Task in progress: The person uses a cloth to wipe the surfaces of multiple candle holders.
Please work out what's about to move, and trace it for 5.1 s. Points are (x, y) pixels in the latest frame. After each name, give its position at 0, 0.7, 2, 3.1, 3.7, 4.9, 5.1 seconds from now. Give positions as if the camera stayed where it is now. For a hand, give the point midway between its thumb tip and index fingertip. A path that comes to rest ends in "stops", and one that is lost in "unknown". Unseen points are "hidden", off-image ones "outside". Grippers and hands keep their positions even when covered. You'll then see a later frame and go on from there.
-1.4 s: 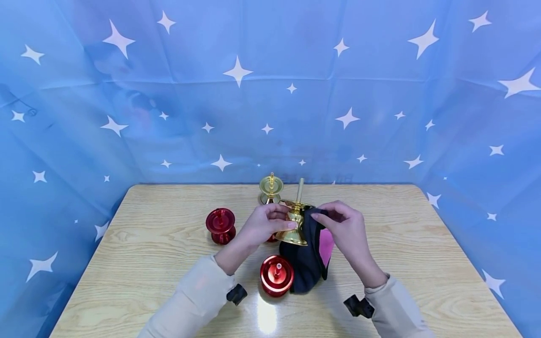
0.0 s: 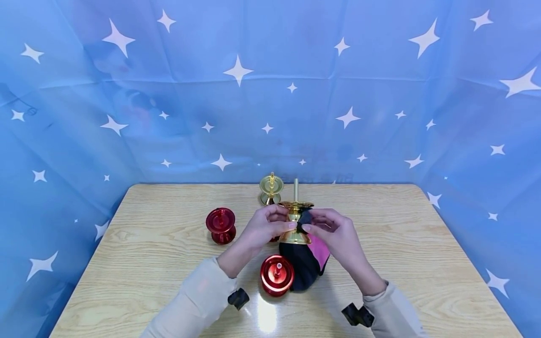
black and pink cloth: (307, 255) (307, 252) (305, 238) (307, 239) (309, 244) stops
right hand: (313, 220) (317, 220) (325, 216) (323, 220) stops

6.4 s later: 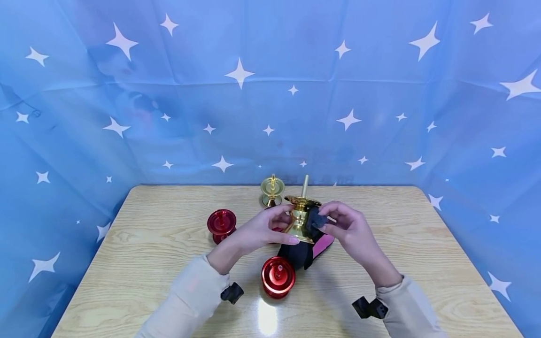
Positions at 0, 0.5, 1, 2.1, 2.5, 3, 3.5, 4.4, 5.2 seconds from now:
gold candle holder: (301, 215) (301, 213) (300, 212) (298, 219) (303, 221) (303, 226) (302, 229) (287, 216) (218, 179)
left hand: (302, 222) (301, 220) (299, 220) (301, 226) (300, 225) (300, 222) (297, 209) (279, 199) (210, 173)
right hand: (327, 223) (327, 223) (329, 222) (323, 225) (330, 226) (329, 228) (328, 230) (333, 226) (351, 226)

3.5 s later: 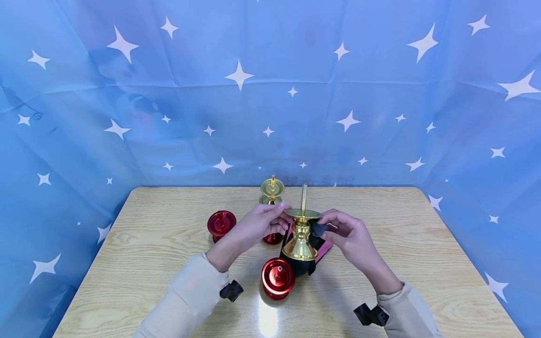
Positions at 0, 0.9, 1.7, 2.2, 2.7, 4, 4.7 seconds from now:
gold candle holder: (302, 230) (286, 217) (218, 180) (212, 196) (220, 201) (228, 194) (228, 194)
black and pink cloth: (313, 252) (311, 247) (313, 246) (313, 248) (314, 248) (318, 243) (342, 229)
left hand: (297, 210) (278, 199) (210, 174) (205, 192) (214, 199) (217, 193) (214, 194)
right hand: (327, 231) (333, 227) (350, 227) (350, 230) (349, 231) (358, 219) (361, 200)

